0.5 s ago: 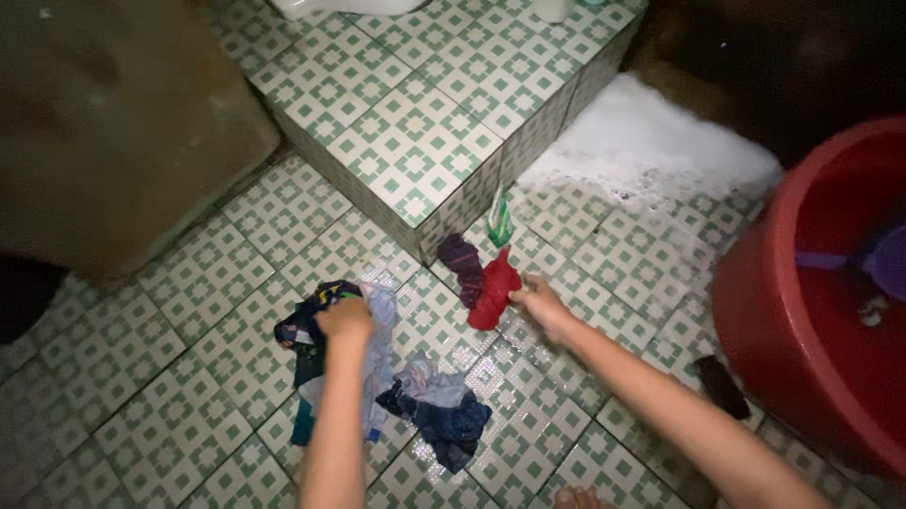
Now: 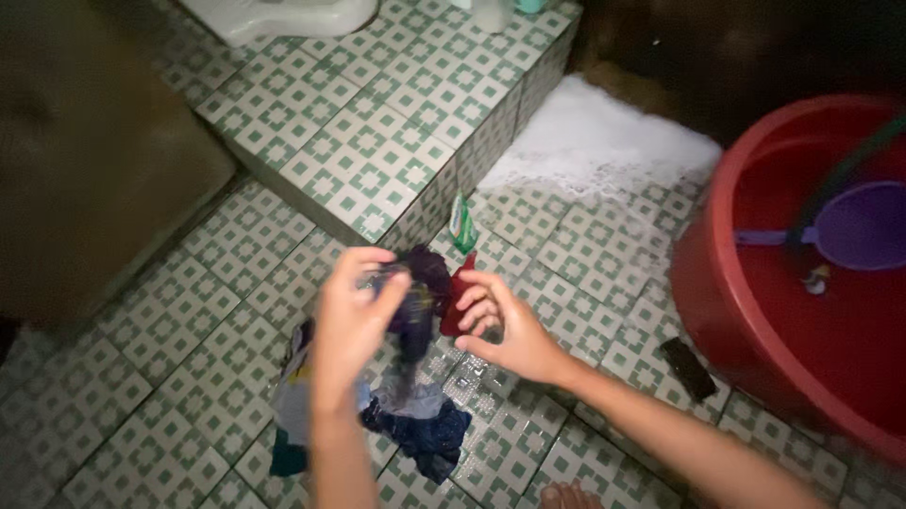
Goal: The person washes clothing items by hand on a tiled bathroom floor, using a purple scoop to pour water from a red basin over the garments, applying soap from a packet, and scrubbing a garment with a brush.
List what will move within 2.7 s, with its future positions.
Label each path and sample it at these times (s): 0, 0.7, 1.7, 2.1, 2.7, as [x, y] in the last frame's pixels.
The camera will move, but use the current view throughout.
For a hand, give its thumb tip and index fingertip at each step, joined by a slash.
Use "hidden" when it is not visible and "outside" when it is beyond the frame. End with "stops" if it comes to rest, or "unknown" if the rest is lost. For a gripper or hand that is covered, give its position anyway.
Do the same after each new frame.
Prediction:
dark navy patterned underwear: [413, 300] [613, 320] [608, 248] [617, 267] [624, 253]
left hand: [403, 278]/[391, 257] [552, 262]/[547, 241] [556, 245]/[572, 201] [588, 242]/[611, 227] [556, 241]/[576, 239]
right hand: [461, 347]/[458, 289] [660, 288]/[659, 271] [665, 276]/[653, 257] [647, 287]/[628, 257] [698, 270]/[682, 256]

